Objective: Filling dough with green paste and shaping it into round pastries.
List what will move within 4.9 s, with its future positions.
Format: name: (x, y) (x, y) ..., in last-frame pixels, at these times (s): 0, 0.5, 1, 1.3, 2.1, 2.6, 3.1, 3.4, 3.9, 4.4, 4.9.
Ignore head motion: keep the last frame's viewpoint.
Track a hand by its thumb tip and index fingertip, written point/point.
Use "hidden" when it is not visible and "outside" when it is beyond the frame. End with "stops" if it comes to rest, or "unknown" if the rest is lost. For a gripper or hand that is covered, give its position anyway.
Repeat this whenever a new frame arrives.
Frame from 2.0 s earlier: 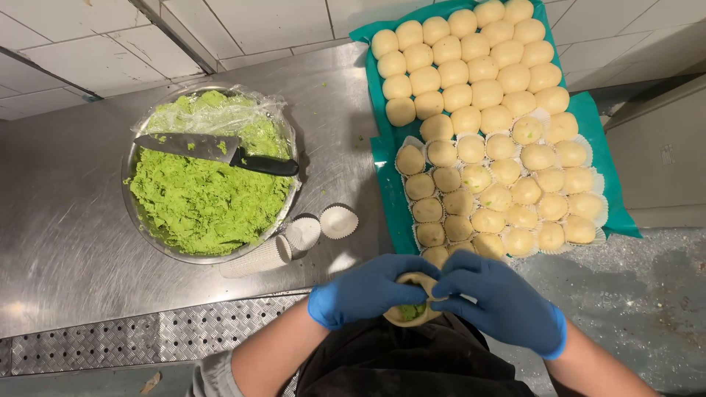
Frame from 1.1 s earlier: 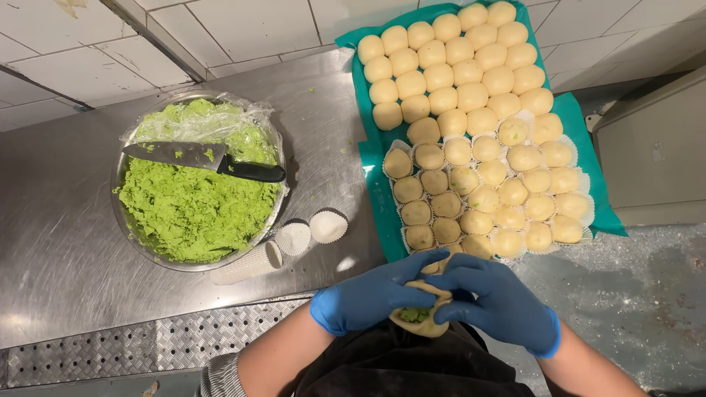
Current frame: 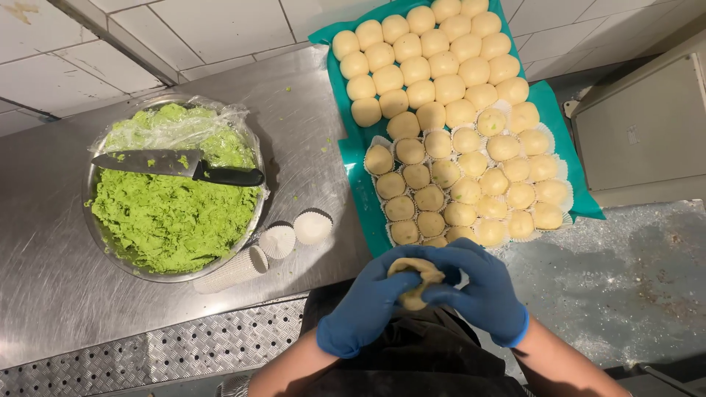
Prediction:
dough pastry with green filling: (415, 282) (414, 302) (418, 305) (421, 288) (424, 302) (417, 303) (429, 294) (421, 297) (430, 292) (412, 276) (390, 265)
left hand: (416, 279)/(434, 253) (420, 291)/(442, 265) (416, 301)/(437, 285) (409, 276)/(434, 269) (381, 229)/(464, 239) (384, 254)/(447, 235) (433, 285)/(441, 244) (400, 250)/(444, 253) (455, 314)/(443, 259) (414, 268)/(428, 238) (380, 240)/(407, 234)
right hand: (427, 295)/(432, 258) (428, 310)/(425, 295) (427, 329)/(431, 311) (436, 291)/(443, 280) (434, 302)/(444, 294) (421, 302)/(433, 293) (431, 273)/(438, 273) (426, 308)/(429, 270) (446, 281)/(442, 258) (430, 296)/(435, 261) (472, 271)/(472, 238)

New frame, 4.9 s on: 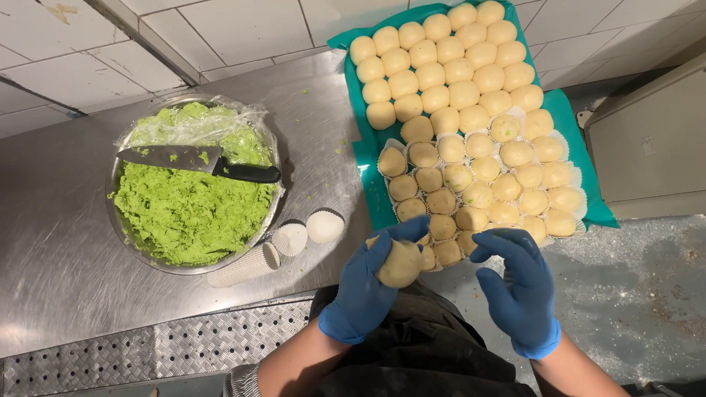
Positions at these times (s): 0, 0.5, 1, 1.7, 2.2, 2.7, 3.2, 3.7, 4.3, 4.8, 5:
dough pastry with green filling: (398, 262) (427, 285) (395, 302) (410, 272) (429, 235) (476, 265) (488, 282) hidden hidden hidden hidden
small stack of white paper cups: (324, 226) (324, 226) (324, 226) (324, 226) (324, 226) (330, 224) (336, 221) (341, 219) (354, 230) (364, 231) (364, 231)
left hand: (389, 237)/(416, 232) (388, 258)/(433, 225) (315, 242)/(415, 192) (324, 224)/(418, 191) (413, 160)/(418, 136) (402, 167)/(401, 142) (394, 166)/(397, 139) (331, 224)/(325, 218) (356, 244)/(353, 227) (363, 244)/(362, 225) (364, 245)/(363, 226)
right hand: (480, 272)/(481, 239) (410, 323)/(416, 287) (387, 332)/(383, 315) (383, 290)/(398, 244) (418, 240)/(423, 216) (477, 251)/(469, 248) (490, 265)/(480, 265) (407, 247)/(402, 231) (385, 239)/(367, 214) (391, 244)/(377, 219) (390, 247)/(377, 221)

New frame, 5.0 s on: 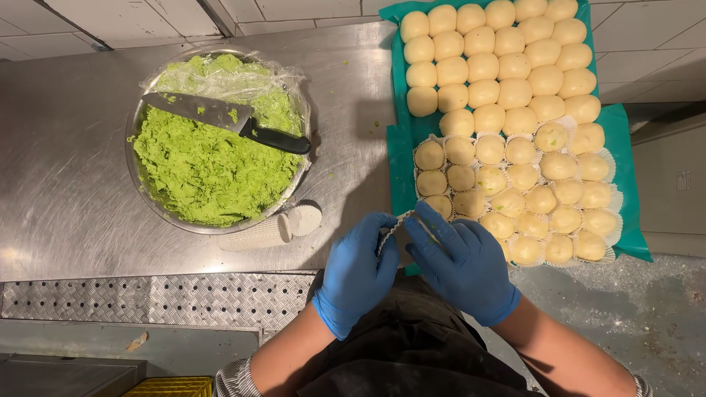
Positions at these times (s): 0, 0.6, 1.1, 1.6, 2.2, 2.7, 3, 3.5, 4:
dough pastry with green filling: hidden hidden hidden hidden (439, 227) (424, 224) (442, 146) (419, 129) (428, 129)
small stack of white paper cups: (396, 230) (416, 232) (379, 227) (330, 193) stops
single white paper cup: hidden hidden (404, 240) (425, 234) (415, 233) (426, 217) (443, 146) (418, 131) (429, 131)
left hand: (388, 242)/(391, 222) (409, 251)/(408, 217) (370, 217)/(377, 209) (433, 247)/(426, 205) (413, 224)/(429, 215) (406, 214)/(426, 209) (406, 222)/(397, 199) (374, 223)/(372, 207) (373, 222)/(374, 207)
right hand: (415, 249)/(408, 220) (434, 246)/(432, 230) (420, 234)/(425, 229) (446, 227)/(450, 220) (455, 223)/(444, 204) (437, 230)/(457, 189) (439, 161)/(450, 137) (414, 145)/(414, 131) (446, 126)/(461, 116)

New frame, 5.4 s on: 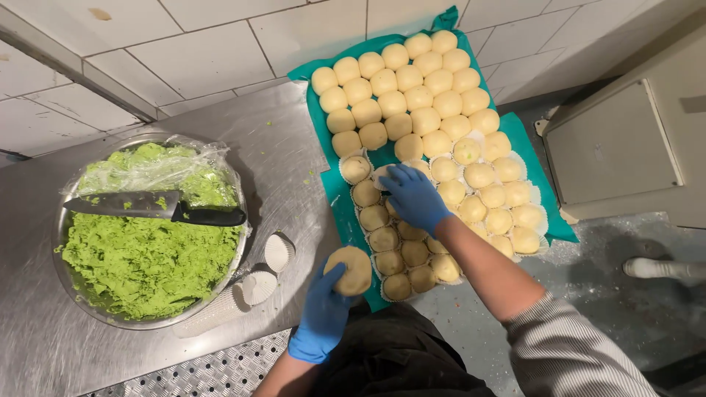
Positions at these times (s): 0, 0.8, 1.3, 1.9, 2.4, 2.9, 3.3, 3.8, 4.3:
plain dough ball: (349, 270) (325, 294) (369, 260) (395, 284) (383, 293) (359, 292) (350, 299) (367, 297) (376, 311)
left hand: (339, 279)/(342, 258) (327, 299)/(332, 266) (370, 278)/(357, 242) (375, 284)/(380, 261) (375, 293)/(376, 278) (361, 304)/(354, 273) (354, 308)/(347, 280) (362, 304)/(351, 281) (369, 308)/(365, 294)
right hand: (389, 197)/(384, 178) (403, 188)/(385, 175) (392, 249)/(389, 239) (413, 283)/(412, 240) (393, 305)/(393, 254) (386, 287)/(379, 266) (382, 287)/(373, 270) (392, 275)/(386, 264) (386, 316)/(380, 270)

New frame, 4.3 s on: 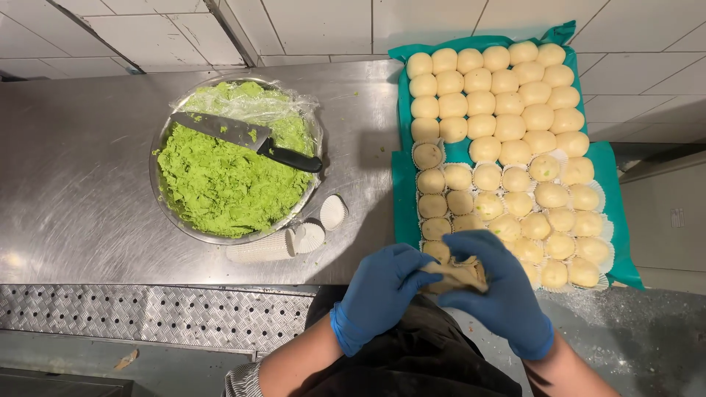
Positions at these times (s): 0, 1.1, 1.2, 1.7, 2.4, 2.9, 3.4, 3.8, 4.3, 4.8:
plain dough ball: (455, 275) (290, 267) (259, 266) (194, 261) (187, 251) (181, 252) (176, 249) (173, 250) (176, 245) (188, 215)
black-handled knife: (249, 139) (249, 139) (249, 139) (249, 133) (271, 166) (274, 180) (271, 139) (279, 144) stops
lump of green paste: hidden hidden hidden hidden hidden hidden hidden hidden (219, 203) (220, 218)
left hand: (432, 276)/(428, 263) (271, 284)/(273, 221) (247, 268)/(262, 234) (163, 259)/(195, 245) (156, 251)/(185, 238) (147, 253)/(177, 239) (140, 252)/(172, 237) (134, 253)/(170, 237) (141, 247)/(176, 231) (170, 216)/(200, 194)
right hand: (444, 290)/(449, 245) (318, 257)/(312, 250) (288, 252)/(276, 233) (286, 162)/(281, 135) (272, 158)/(282, 156) (289, 197)/(283, 172) (277, 185)/(261, 157) (173, 179)/(181, 155) (222, 192)/(222, 188) (223, 225)/(223, 205)

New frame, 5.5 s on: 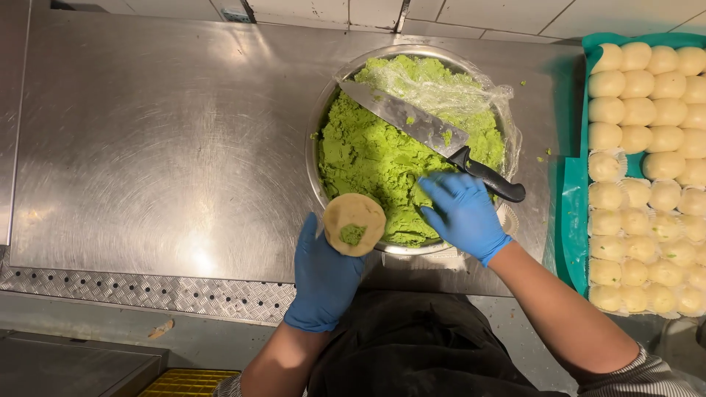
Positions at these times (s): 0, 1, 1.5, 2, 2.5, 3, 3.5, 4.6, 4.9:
plain dough ball: (354, 224) (287, 228) (294, 229) (295, 231) (296, 233) (304, 235) (301, 237) (363, 235) (365, 239)
black-handled knife: (435, 137) (479, 204) (500, 235) (487, 161) (461, 135) (449, 134) stops
lump of green paste: (352, 234) (290, 240) (296, 241) (299, 242) (298, 246) (306, 248) (302, 251) (362, 242) (364, 243)
left hand: (363, 238)/(354, 212) (249, 234)/(277, 211) (254, 234)/(282, 212) (256, 235)/(283, 215) (256, 235)/(285, 214) (268, 239)/(291, 219) (263, 240)/(290, 219) (350, 237)/(369, 215) (355, 232)/(369, 213)

